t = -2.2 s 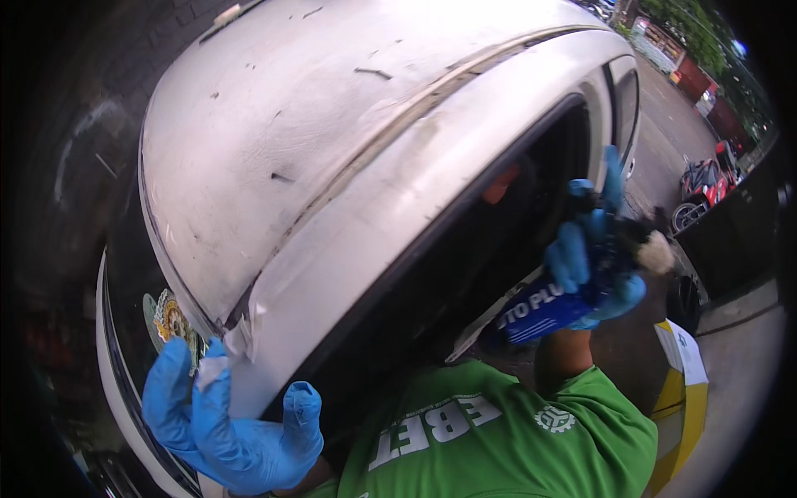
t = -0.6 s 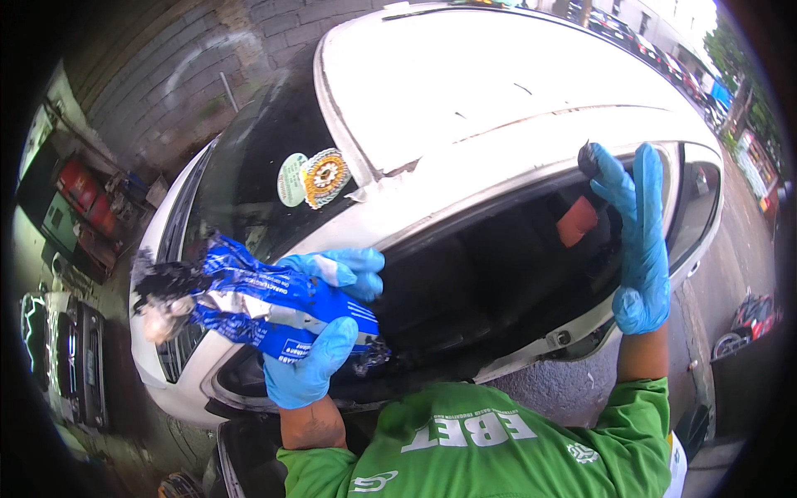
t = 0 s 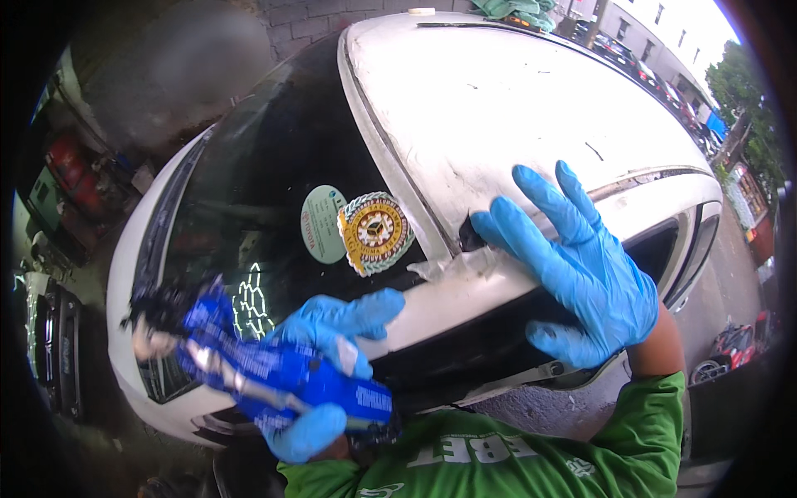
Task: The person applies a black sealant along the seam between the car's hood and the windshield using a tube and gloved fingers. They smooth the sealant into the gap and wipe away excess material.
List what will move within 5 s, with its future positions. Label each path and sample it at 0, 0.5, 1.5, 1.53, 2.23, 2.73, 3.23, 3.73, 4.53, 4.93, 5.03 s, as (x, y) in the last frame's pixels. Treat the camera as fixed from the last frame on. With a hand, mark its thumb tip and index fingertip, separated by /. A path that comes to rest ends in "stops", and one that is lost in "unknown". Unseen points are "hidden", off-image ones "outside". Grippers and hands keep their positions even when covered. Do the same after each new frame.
blue foil sealant tube: (268, 371) (267, 390) (261, 386) (262, 389) (277, 386) (314, 382) (324, 386) (311, 397) (313, 394) (310, 392) (307, 389)
left hand: (342, 428)/(357, 354) (350, 405)/(357, 348) (360, 398)/(359, 340) (361, 398)/(360, 340) (391, 409)/(385, 350) (408, 396)/(423, 343) (428, 394)/(421, 355) (431, 392)/(421, 353) (420, 395)/(427, 312) (416, 408)/(427, 336) (415, 395)/(421, 328)
right hand: (528, 322)/(506, 204) (522, 358)/(508, 258) (515, 346)/(486, 276) (516, 342)/(487, 274) (526, 244)/(489, 174) (619, 360)/(483, 196) (594, 367)/(473, 279) (576, 355)/(456, 258) (607, 318)/(527, 171) (565, 152)/(543, 81) (524, 155)/(513, 81)

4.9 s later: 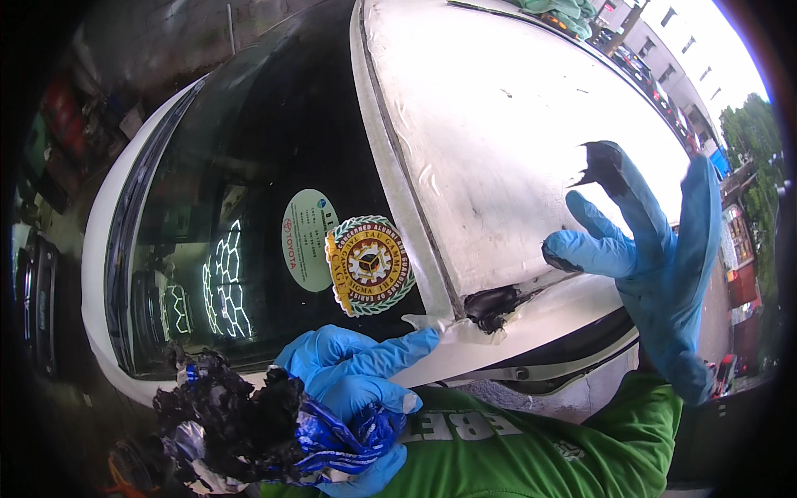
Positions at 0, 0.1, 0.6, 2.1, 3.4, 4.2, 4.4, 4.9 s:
blue foil sealant tube: (293, 433) (288, 425) (284, 399) (314, 417) (260, 423) (257, 436) (248, 437) (247, 432)
left hand: (396, 447)/(419, 395) (394, 431)/(411, 378) (387, 423)/(391, 369) (381, 446)/(346, 346) (362, 445)/(371, 402) (373, 430)/(386, 389) stops
right hand: (612, 231)/(604, 124) (567, 218)/(569, 112) (568, 320)/(583, 106) (640, 331)/(675, 159) (540, 432)/(509, 300) (538, 404)/(484, 283) (527, 385)/(483, 282) (535, 356)/(505, 271)

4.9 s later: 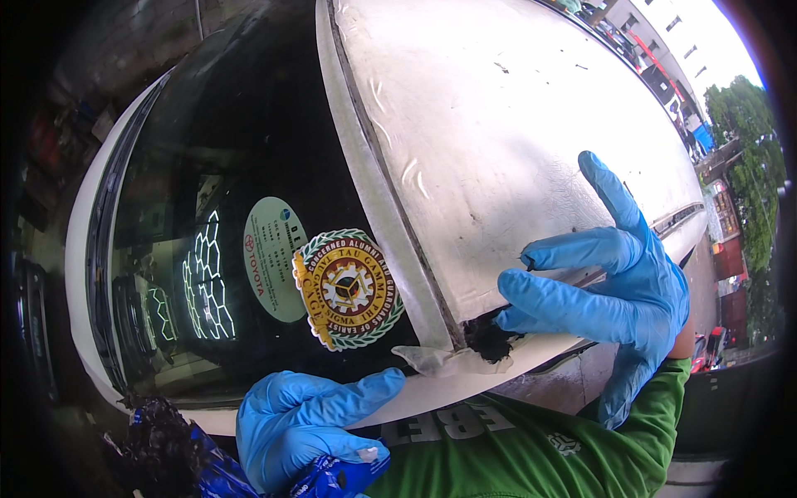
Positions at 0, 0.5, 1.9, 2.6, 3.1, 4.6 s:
blue foil sealant tube: (243, 481) (249, 485) (257, 473) (257, 460) (250, 455) (321, 474)
left hand: (374, 456)/(384, 417) (376, 455)/(388, 416) (359, 467)/(368, 432) (370, 450)/(383, 423) (362, 446)/(375, 417) (436, 477)/(446, 430)
right hand: (544, 384)/(514, 295) (575, 297)/(562, 256) (521, 395)/(494, 337) (518, 411)/(488, 336) (506, 425)/(463, 343) (727, 242)/(719, 137)

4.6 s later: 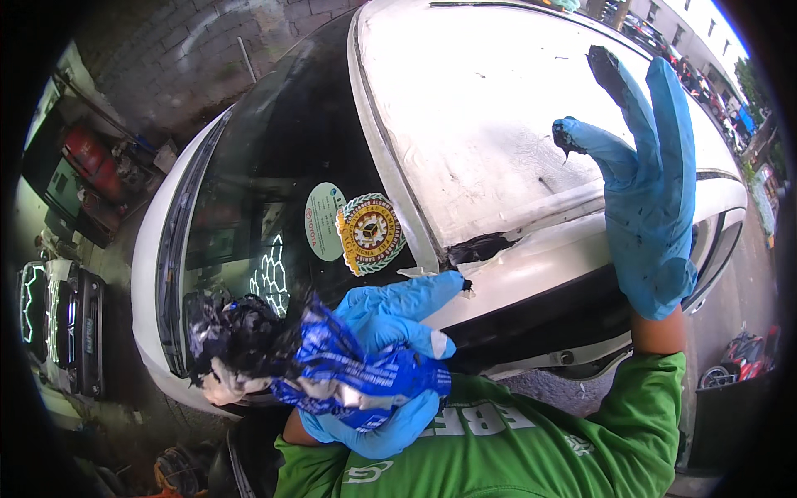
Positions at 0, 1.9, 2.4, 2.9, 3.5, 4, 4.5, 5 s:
blue foil sealant tube: (326, 367) (193, 177) (191, 196) (192, 203) (249, 187) (320, 98) (313, 106) (310, 117)
left hand: (428, 398)/(435, 342) (174, 167)/(186, 126) (179, 181)/(185, 133) (163, 192)/(178, 138) (231, 175)/(265, 159) (301, 91)/(342, 101) (317, 122)/(367, 121) (292, 123)/(352, 115)

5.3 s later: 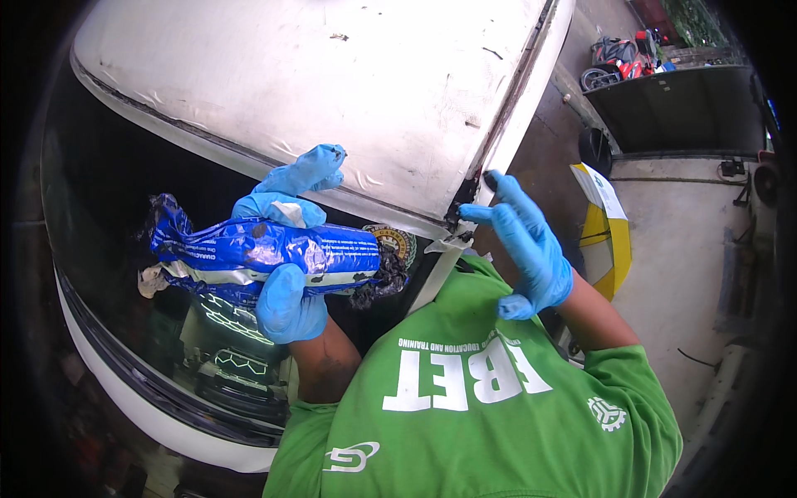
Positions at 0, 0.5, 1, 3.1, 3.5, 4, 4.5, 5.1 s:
blue foil sealant tube: (274, 255) (269, 252) (262, 250) (260, 252) (261, 249) (283, 227) (206, 226) (295, 201)
left hand: (299, 271)/(284, 194) (298, 264)/(297, 193) (297, 261)/(291, 188) (296, 263)/(287, 181) (284, 271)/(318, 197) (192, 257)/(308, 136) (141, 248)/(175, 93) (261, 223)/(327, 132)
right hand: (500, 309)/(493, 199) (484, 296)/(455, 195) (481, 273)/(446, 174) (487, 232)/(464, 120) (557, 182)/(563, 63) (547, 218)/(521, 39) (608, 184)/outside (576, 291)/outside

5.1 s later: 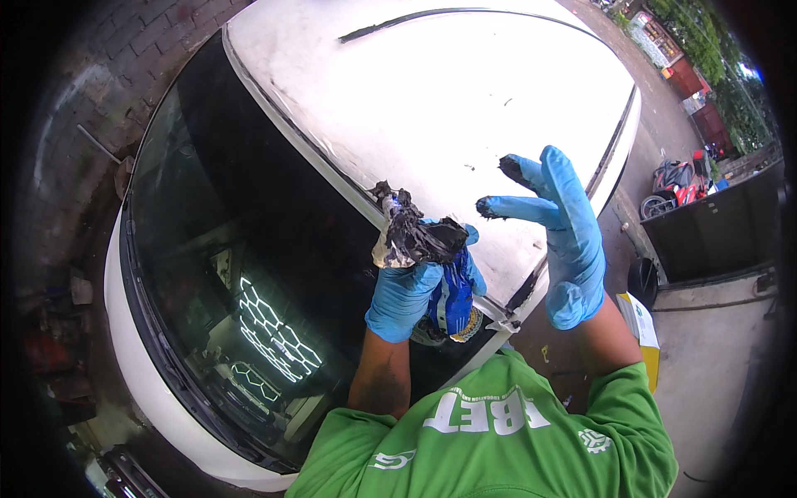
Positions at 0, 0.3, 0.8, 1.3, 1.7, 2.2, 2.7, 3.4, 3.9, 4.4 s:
blue foil sealant tube: (438, 264) (444, 265) (460, 272) (467, 278) (414, 276) (392, 276) stops
left hand: (432, 268)/(458, 231) (434, 259)/(462, 226) (443, 249)/(484, 236) (463, 258)/(493, 251) (364, 231)/(424, 213) (331, 219)/(382, 197) (335, 222)/(385, 202) stops
right hand: (562, 309)/(539, 155) (539, 333)/(480, 142) (537, 261)/(454, 131) (653, 242)/(486, 126) (677, 299)/(565, 156) (528, 378)/(527, 303) (515, 367)/(515, 298) (568, 309)/(535, 254) (567, 332)/(563, 253) (618, 284)/(587, 232)

